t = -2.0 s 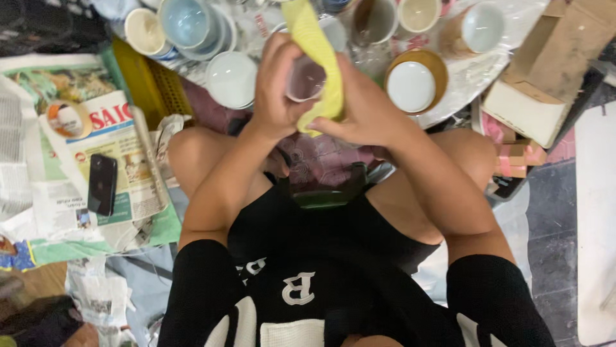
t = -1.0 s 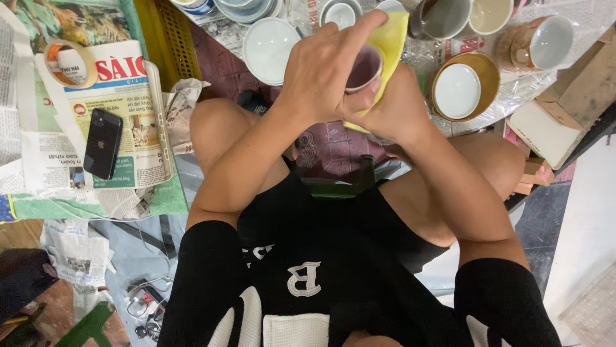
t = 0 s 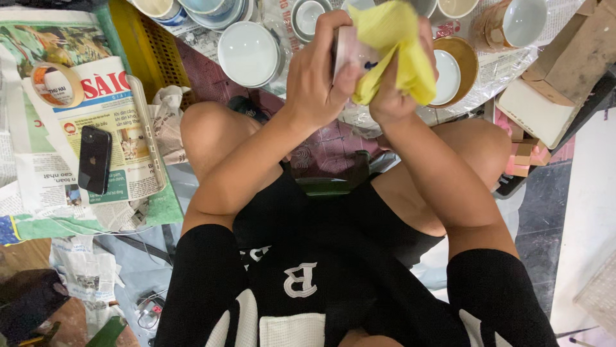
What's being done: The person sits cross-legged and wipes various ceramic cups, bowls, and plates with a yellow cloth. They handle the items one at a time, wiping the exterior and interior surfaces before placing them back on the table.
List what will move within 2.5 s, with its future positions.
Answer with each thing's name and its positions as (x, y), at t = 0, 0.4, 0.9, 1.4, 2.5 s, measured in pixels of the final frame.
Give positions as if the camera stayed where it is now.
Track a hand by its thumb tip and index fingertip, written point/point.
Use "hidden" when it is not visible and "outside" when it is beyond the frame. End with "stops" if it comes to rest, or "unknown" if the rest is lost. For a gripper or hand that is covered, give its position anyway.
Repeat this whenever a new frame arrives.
yellow cloth: (393, 50) (396, 39) (434, 31) (472, 24) hidden
pink cup with blue marking: (354, 56) (365, 56) (301, 29) (298, 31) (358, 67)
left hand: (357, 61)/(346, 19) (367, 82)/(369, 18) (260, 21)/(328, 7) (248, 3)/(328, 16) (338, 91)/(366, 54)
right hand: (396, 50)/(391, 28) (409, 14)/(375, 12) outside/(465, 0) outside (376, 101)/(355, 71)

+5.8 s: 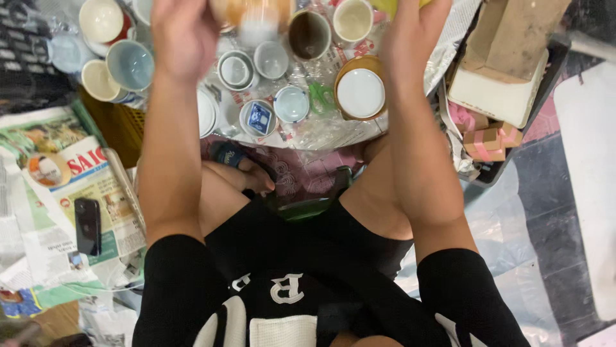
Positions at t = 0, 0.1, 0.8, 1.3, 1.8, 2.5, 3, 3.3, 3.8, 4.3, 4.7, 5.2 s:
yellow cloth: (390, 6) (364, 13) (271, 77) (263, 110) (263, 96) (267, 103) (258, 115) (265, 103) (278, 89) (320, 72) (297, 91) (294, 90)
orange patterned cup: (254, 15) (247, 67) (238, 84) (248, 107) (241, 95) (243, 101) (243, 105) (237, 99) (254, 100) (294, 99) (273, 85) (272, 98)
left hand: (195, 8)/outside (200, 33)/(220, 29) (201, 92)/(235, 81) (225, 91)/(279, 91) (232, 127)/(251, 79) (213, 118)/(241, 78) (227, 102)/(265, 87) (237, 123)/(242, 74) (275, 138)/(238, 74) (279, 109)/(297, 100) (282, 125)/(268, 62) (264, 115)/(279, 55)
right hand: outside (347, 31)/(347, 19) (257, 120)/(247, 107) (259, 143)/(254, 129) (256, 105)/(257, 117) (253, 132)/(252, 117) (246, 143)/(241, 126) (254, 125)/(249, 120) (277, 96)/(256, 98) (321, 73)/(301, 80) (278, 129)/(285, 111) (304, 124)/(308, 113)

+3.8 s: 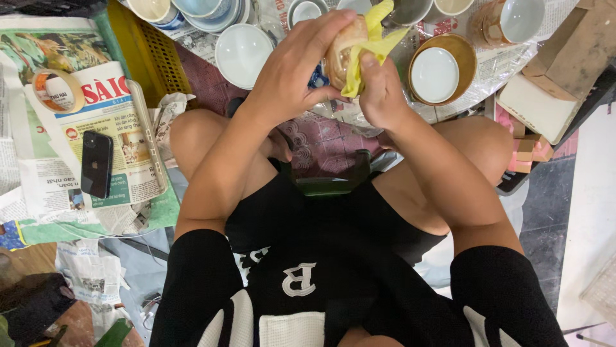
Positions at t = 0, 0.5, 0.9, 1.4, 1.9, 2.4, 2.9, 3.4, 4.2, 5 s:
yellow cloth: (371, 46) (407, 38) (393, 53) (407, 51) (484, 24) (485, 2) outside outside outside (318, 9)
orange patterned cup: (345, 53) (378, 62) (373, 40) (366, 55) (428, 75) (432, 61) (449, 59) stops
large pale green bowl: hidden hidden hidden hidden hidden hidden hidden outside outside (326, 63)
left hand: (348, 102)/(347, 16) (362, 70)/(394, 64) (361, 89)/(384, 10) (345, 73)/(369, 6) (413, 101)/(435, 41) (431, 82)/(436, 25) (419, 1)/outside outside outside (284, 39)/(291, 6)
right hand: (371, 53)/(336, 51) (410, 39)/(381, 42) (359, 93)/(371, 74) (401, 93)/(414, 82) (489, 30)/(499, 19) (492, 22)/(496, 10) outside outside outside (283, 114)/(285, 35)

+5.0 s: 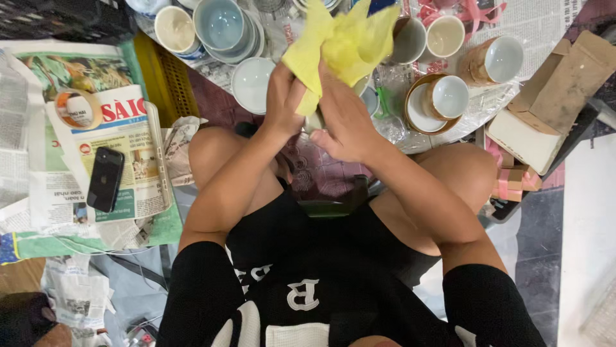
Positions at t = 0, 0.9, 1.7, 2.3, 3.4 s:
yellow cloth: (342, 46) (305, 74) (305, 87) (274, 113) (296, 89)
large pale green bowl: (342, 92) (329, 55) (323, 137) (237, 74) (287, 60)
left hand: (308, 70)/(313, 45) (274, 64)/(287, 33) (331, 97)/(336, 83) (296, 75)/(299, 63) (264, 55)/(287, 37)
right hand: (307, 130)/(311, 66) (293, 144)/(293, 105) (336, 128)/(323, 73) (281, 166)/(267, 141) (300, 177)/(295, 125)

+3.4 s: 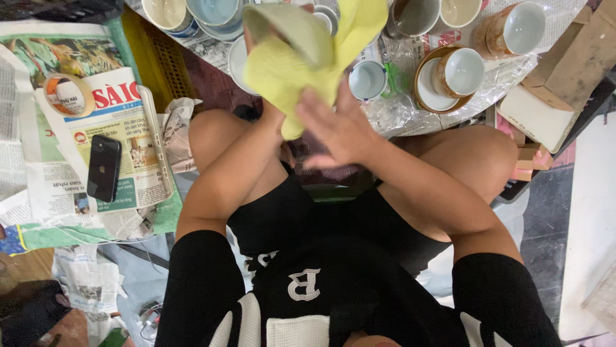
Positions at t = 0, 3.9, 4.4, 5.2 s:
yellow cloth: (303, 69) outside outside (332, 29)
large pale green bowl: (294, 37) outside hidden hidden
white plate with colorful pattern: hidden outside (330, 76) (304, 47)
left hand: (268, 31)/(292, 10) outside (307, 41)/(314, 12) (263, 32)/outside
right hand: (307, 165)/(303, 111) outside (334, 75)/(344, 4) (313, 91)/(318, 10)

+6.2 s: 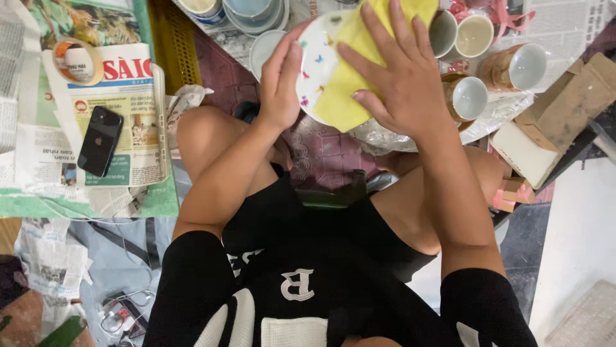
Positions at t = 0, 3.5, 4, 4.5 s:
yellow cloth: (366, 63) (454, 36) (448, 21) (365, 44)
white plate with colorful pattern: (339, 67) outside stops
pink plate: hidden hidden outside (353, 36)
right hand: (347, 100)/(343, 46) (479, 29)/outside outside (369, 57)/(376, 14)

